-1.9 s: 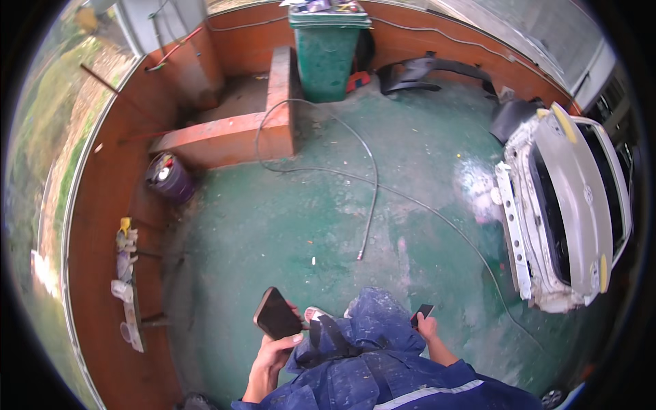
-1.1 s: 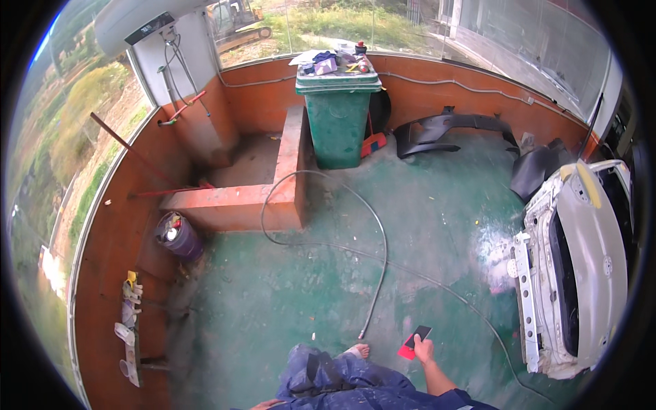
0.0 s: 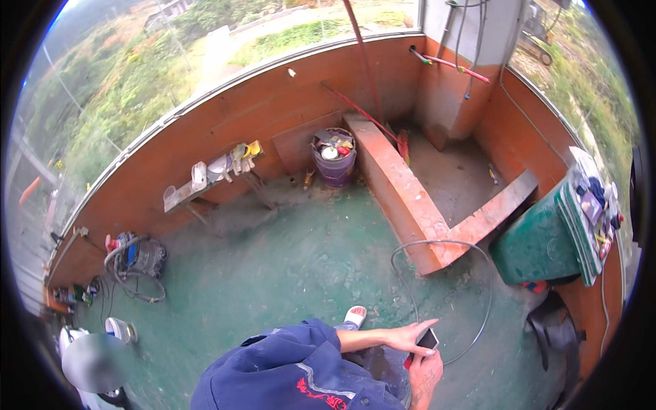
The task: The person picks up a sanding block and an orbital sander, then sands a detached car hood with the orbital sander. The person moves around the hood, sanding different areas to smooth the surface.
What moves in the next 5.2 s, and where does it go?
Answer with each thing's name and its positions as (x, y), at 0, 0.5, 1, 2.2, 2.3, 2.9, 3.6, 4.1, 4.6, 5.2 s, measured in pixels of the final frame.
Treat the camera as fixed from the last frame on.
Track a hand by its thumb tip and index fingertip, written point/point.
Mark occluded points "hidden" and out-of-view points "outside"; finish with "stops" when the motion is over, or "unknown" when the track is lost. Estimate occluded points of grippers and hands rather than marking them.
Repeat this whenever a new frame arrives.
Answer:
stack of red and black sanding pads: (424, 343) (377, 309) (259, 293) (155, 313) (148, 318) (108, 327) (76, 309) (68, 295) (60, 296) (56, 306)
left hand: (429, 352)/(435, 324) (384, 300)/(373, 285) (261, 276)/(260, 271) (149, 318)/(153, 322) (141, 319)/(145, 323) (105, 336)/(109, 329) (76, 320)/(79, 312) (65, 296)/(67, 295) (58, 299)/(61, 298) (54, 307)/(57, 308)
right hand: (420, 350)/(425, 352) (386, 314)/(384, 309) (278, 306)/(274, 306) (148, 303)/(155, 303) (143, 311)/(149, 308) (105, 324)/(107, 320) (72, 304)/(75, 307) (70, 294)/(68, 290) (61, 295)/(62, 294) (57, 305)/(57, 304)

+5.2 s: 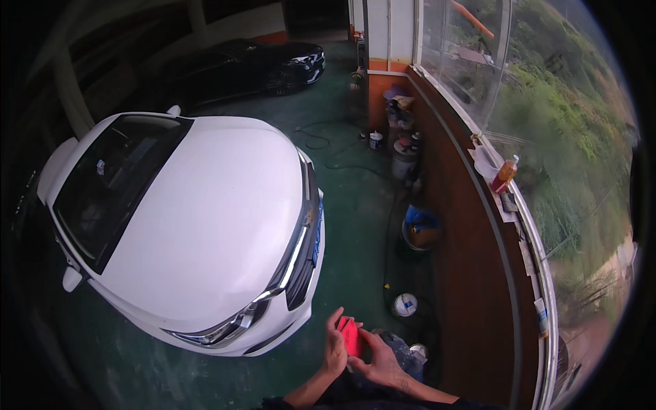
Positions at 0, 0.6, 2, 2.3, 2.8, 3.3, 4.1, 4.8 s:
stack of red and black sanding pads: (348, 336) (353, 166) (366, 124) (381, 115) (384, 110) (387, 109) (386, 129) (359, 86)
blue and silver orbital sander: hidden hidden (395, 117) (395, 114) (396, 111) (402, 104) (409, 103) (373, 82)
worn red sanding pad: hidden hidden hidden (388, 111) (389, 100) (395, 100) (396, 116) (378, 76)
left hand: (334, 332)/(340, 311) (341, 156)/(349, 160) (368, 123)/(369, 127) (387, 112)/(386, 116) (389, 109)/(388, 112) (393, 110)/(393, 111) (393, 123)/(391, 129) (348, 82)/(356, 86)
right hand: (348, 360)/(360, 329) (354, 173)/(359, 171) (393, 118)/(398, 117) (394, 113)/(398, 115) (396, 109)/(399, 113) (399, 101)/(406, 107) (405, 98)/(417, 104) (374, 81)/(375, 82)

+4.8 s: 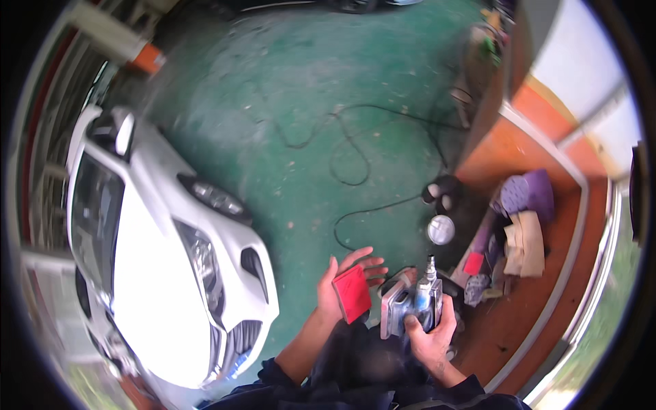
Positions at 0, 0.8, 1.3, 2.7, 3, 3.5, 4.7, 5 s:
stack of red and black sanding pads: (352, 293) outside outside outside (147, 406) (147, 406) outside outside
blue and silver orbital sander: (413, 303) outside outside (147, 408) (142, 401) (136, 397) (135, 407) (137, 409)
left hand: (331, 253)/(374, 246) outside/(183, 404) outside outside (146, 406)/(147, 403) (147, 407)/(147, 407) outside outside
right hand: (405, 317)/(424, 301) outside outside (147, 409)/(146, 405) (143, 403)/(141, 399) (135, 398)/(134, 393) (135, 407)/(134, 405) (137, 409)/(136, 408)

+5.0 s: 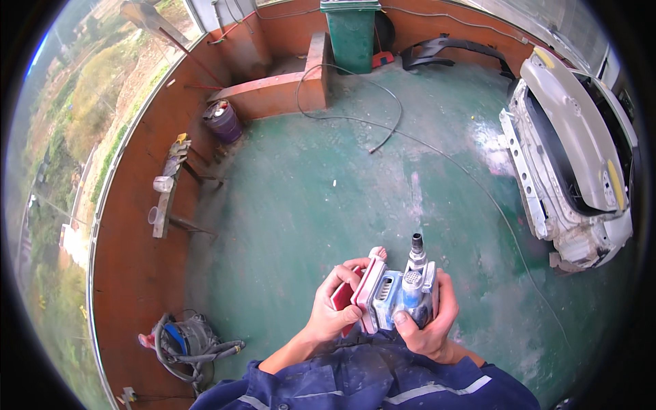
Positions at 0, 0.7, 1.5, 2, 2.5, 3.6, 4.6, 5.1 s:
stack of red and black sanding pads: (343, 299) (311, 95) (350, 62) (364, 51) (420, 27) hidden hidden (515, 67)
blue and silver orbital sander: (397, 295) (354, 101) (347, 133) (371, 56) (432, 30) (460, 18) (506, 62) (543, 91)
grey air hose: (397, 126) (397, 126) (397, 126) (385, 104) (443, 56) (488, 37) (511, 74) (522, 61)
left hand: (359, 313)/(358, 286) (332, 98)/(320, 94) (341, 124)/(343, 136) (366, 48)/(365, 56) (427, 22)/(433, 28) (469, 17)/(469, 29) (512, 58)/(523, 63) (519, 71)/(524, 77)
right hand: (395, 313)/(420, 283) (358, 105)/(358, 97) (384, 152)/(380, 148) (459, 180)/(460, 184) (444, 93)/(453, 99) (463, 31)/(469, 32) (502, 62)/(517, 69) (537, 90)/(546, 92)

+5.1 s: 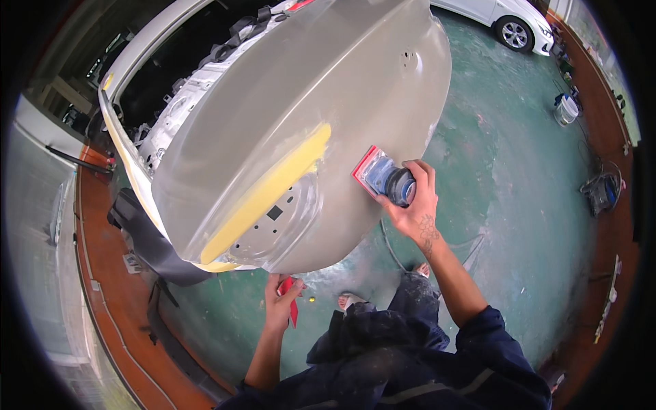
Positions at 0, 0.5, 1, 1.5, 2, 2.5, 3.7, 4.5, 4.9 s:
stack of red and black sanding pads: (290, 299) (286, 305) (286, 307) (291, 306) (290, 306) (291, 307) (290, 309) (256, 299) (252, 294)
blue and silver orbital sander: (385, 177) (337, 252) (356, 212) (345, 196) (341, 202) (381, 167) (364, 198) (314, 260) (331, 220)
grey air hose: (466, 253) (461, 248) (465, 247) (460, 249) (450, 254) (454, 243) (463, 236) (432, 269) (404, 300)
left hand: (300, 284)/(290, 265) (294, 291)/(287, 271) (293, 292)/(286, 271) (298, 293)/(289, 271) (299, 293)/(289, 268) (298, 292)/(288, 269) (292, 291)/(286, 274) (257, 287)/(269, 271) (259, 288)/(270, 262)
right hand: (380, 197)/(412, 161) (332, 270)/(351, 245) (354, 232)/(377, 204) (342, 213)/(367, 186) (337, 224)/(364, 196) (374, 179)/(401, 160) (361, 221)/(383, 191) (309, 282)/(332, 254) (317, 240)/(351, 221)

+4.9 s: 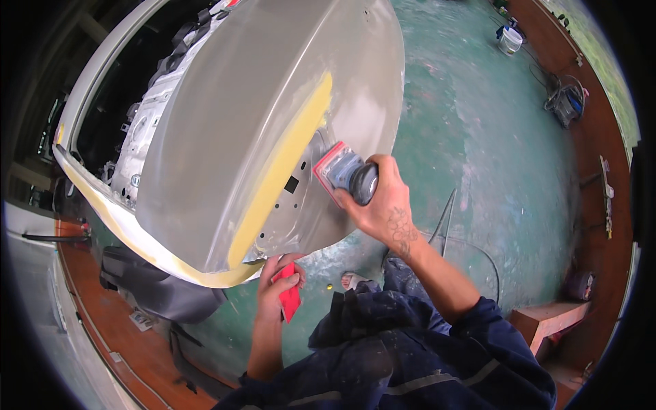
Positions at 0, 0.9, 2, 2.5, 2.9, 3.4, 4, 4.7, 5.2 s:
stack of red and black sanding pads: (287, 290) (285, 293) (265, 297) (265, 298) (266, 296) (287, 294) (300, 295) stops
blue and silver orbital sander: (347, 175) (345, 206) (354, 222) (370, 222) (344, 237) (362, 227) (388, 185) (388, 172) (384, 187)
grey air hose: (449, 225) (451, 230) (457, 229) (463, 231) (467, 229) (469, 227) (472, 226) (475, 220) (472, 216)
left hand: (293, 279)/(292, 249) (287, 280)/(291, 256) (258, 274)/(276, 254) (245, 273)/(269, 253) (245, 270)/(270, 250) (278, 270)/(295, 247) (291, 275)/(299, 244) (293, 273)/(298, 242) (292, 275)/(294, 271)
right hand: (340, 200)/(368, 169) (339, 224)/(368, 198) (345, 237)/(376, 218) (357, 232)/(384, 221) (332, 254)/(363, 235) (356, 237)/(379, 219) (378, 199)/(401, 187) (383, 180)/(403, 173) (380, 193)/(399, 188)

